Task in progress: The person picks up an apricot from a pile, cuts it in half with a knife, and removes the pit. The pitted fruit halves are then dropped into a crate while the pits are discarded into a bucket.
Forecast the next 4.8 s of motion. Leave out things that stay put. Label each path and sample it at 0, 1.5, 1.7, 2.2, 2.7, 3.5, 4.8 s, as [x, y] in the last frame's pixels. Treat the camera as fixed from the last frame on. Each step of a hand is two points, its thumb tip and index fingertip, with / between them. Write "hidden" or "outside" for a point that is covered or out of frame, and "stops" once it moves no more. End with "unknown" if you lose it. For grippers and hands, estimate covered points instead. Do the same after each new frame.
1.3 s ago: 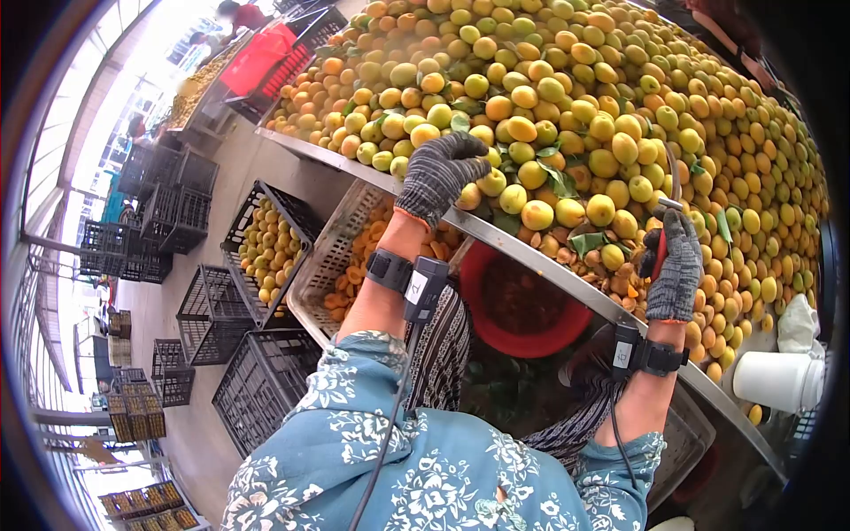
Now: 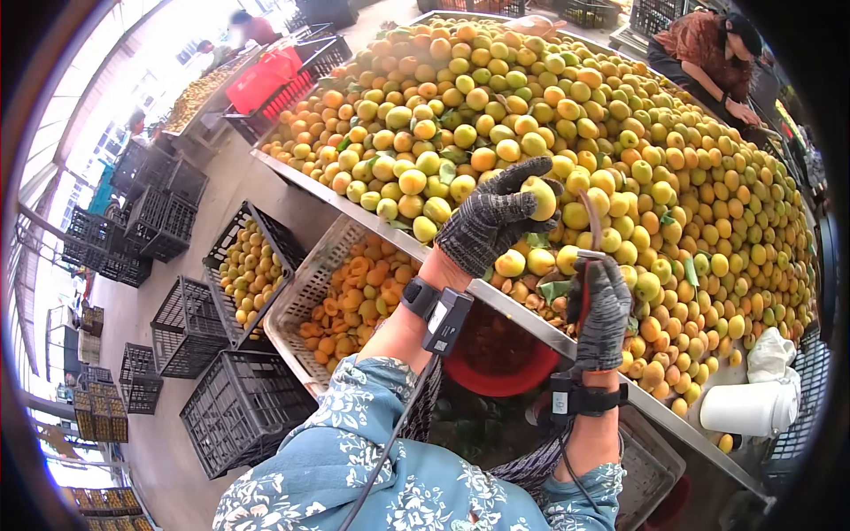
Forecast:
curved knife with red handle: [591, 252] [548, 258] [546, 259] [546, 262] [569, 257] [574, 265] [564, 261]
yellow-green apricot: [538, 200] [533, 231] [532, 227] [535, 227] [556, 233] [564, 240] [559, 240]
left hand: [536, 199]/[545, 165] [529, 224]/[548, 206] [520, 218]/[545, 205] [519, 213]/[539, 212] [557, 228]/[566, 221] [572, 241]/[578, 233] [551, 222]/[567, 227]
right hand: [597, 263]/[583, 260] [540, 274]/[541, 269] [536, 273]/[543, 264] [537, 274]/[542, 267] [560, 275]/[564, 261] [568, 282]/[569, 271] [558, 285]/[571, 263]

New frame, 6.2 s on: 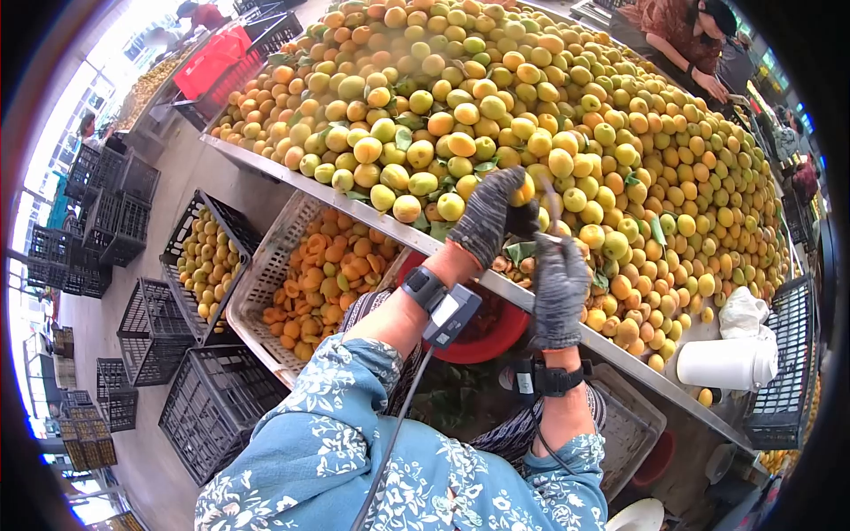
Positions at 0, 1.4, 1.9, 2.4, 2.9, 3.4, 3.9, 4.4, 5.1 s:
curved knife with red handle: [552, 228] [638, 240] [613, 225] [663, 234] [679, 244] [657, 229] [647, 226] [667, 233] [604, 244]
yellow-green apricot: [522, 189] [540, 217] [552, 241] [554, 255] [570, 271] [561, 268] [556, 271] [553, 252] [486, 246]
left hand: [517, 176]/[528, 178] [541, 203]/[563, 210] [550, 225]/[558, 222] [567, 266]/[573, 247] [574, 296]/[590, 265] [575, 298]/[588, 262] [558, 308]/[582, 272] [549, 296]/[555, 280] [493, 266]/[512, 228]
right hand: [547, 239]/[541, 235] [622, 242]/[611, 237] [576, 252]/[580, 213] [628, 230]/[624, 214] [645, 229]/[636, 218] [620, 216]/[615, 214] [627, 221]/[613, 220] [643, 225]/[631, 216] [583, 257]/[570, 244]

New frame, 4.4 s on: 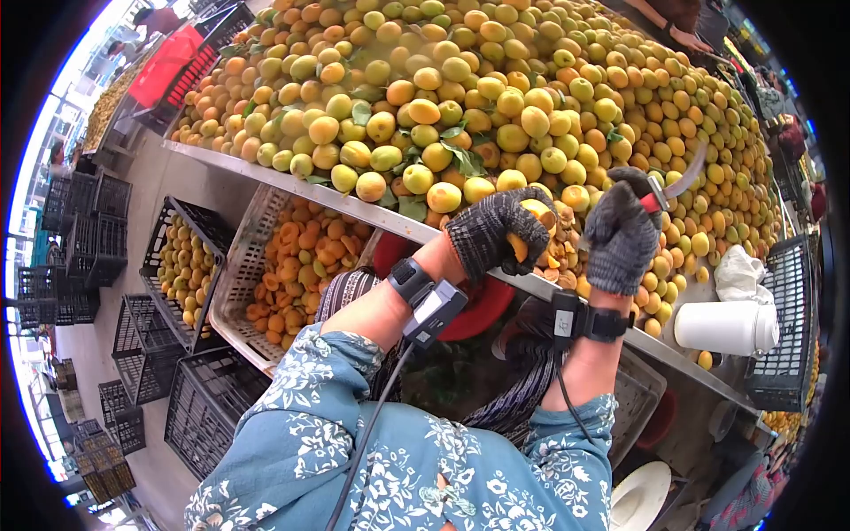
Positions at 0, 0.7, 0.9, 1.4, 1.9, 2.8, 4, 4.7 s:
curved knife with red handle: [661, 195] [590, 209] [557, 247] [562, 240] [576, 213] [518, 242] [507, 220] [516, 219]
yellow-green apricot: [533, 220] [453, 223] [313, 232] hidden hidden hidden hidden hidden
yellow-green apricot: hidden hidden hidden hidden [348, 107] [450, 140] [486, 190] [498, 187]
left hand: [532, 268]/[537, 251] [462, 246]/[481, 200] [331, 251]/[335, 209] [328, 148]/[307, 127] [344, 116]/[358, 94] [447, 145]/[454, 122] [491, 203]/[496, 166] [504, 189]/[507, 170]
right hand: [634, 186]/[618, 176] [567, 224]/[552, 210] [517, 264]/[513, 247] [522, 257]/[518, 242] [543, 231]/[541, 221] [511, 275]/[502, 261] [510, 237]/[499, 237] [510, 234]/[498, 235]

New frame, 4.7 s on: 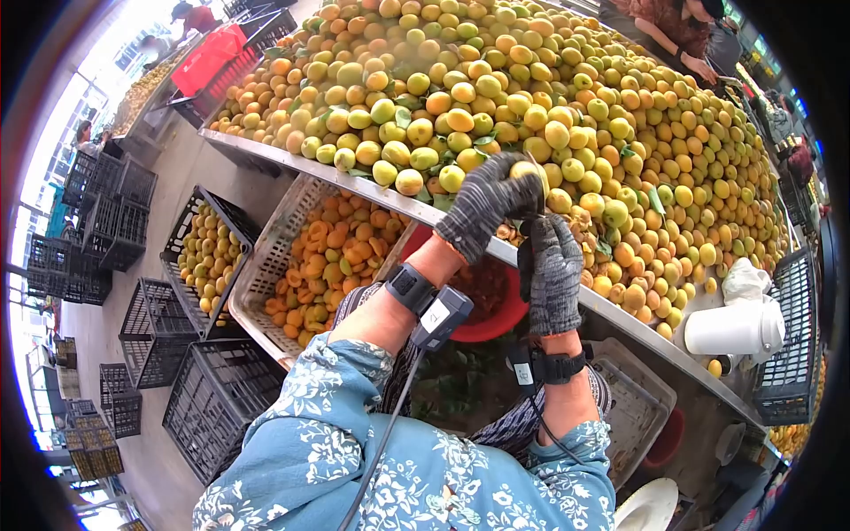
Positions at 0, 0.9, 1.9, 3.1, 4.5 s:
curved knife with red handle: [542, 208] [534, 208] [527, 203] [580, 197] [689, 236]
yellow-green apricot: [527, 179] [525, 178] [532, 188] [545, 214] [573, 267]
left hand: [533, 179]/[535, 167] [523, 173]/[528, 162] [527, 174]/[532, 170] [544, 210]/[551, 202] [573, 291]/[590, 261]
right hand: [537, 221]/[526, 222] [534, 222]/[524, 224] [525, 223]/[525, 211] [559, 218]/[559, 196] [658, 222]/[648, 215]

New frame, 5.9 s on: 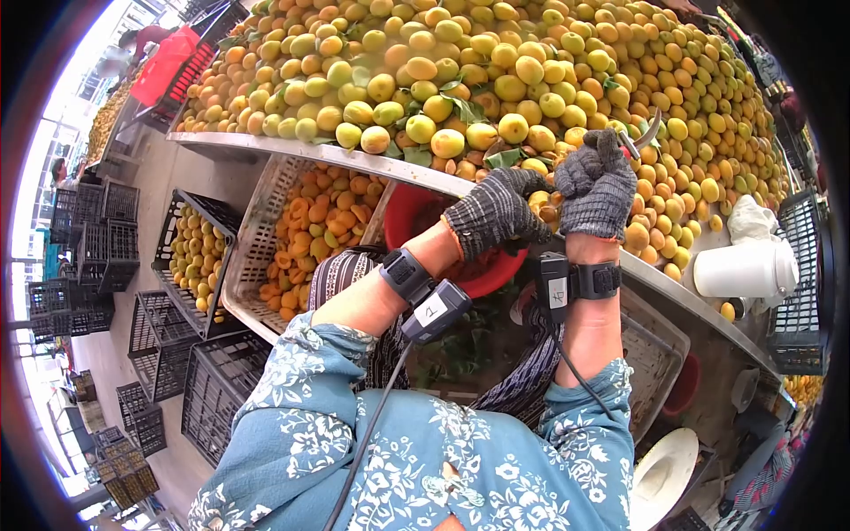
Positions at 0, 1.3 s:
curved knife with red handle: [632, 147] [555, 155]
yellow-green apricot: [543, 208] [491, 180]
left hand: [551, 238]/[553, 204] [506, 205]/[517, 196]
right hand: [610, 131]/[590, 140] [525, 177]/[524, 154]

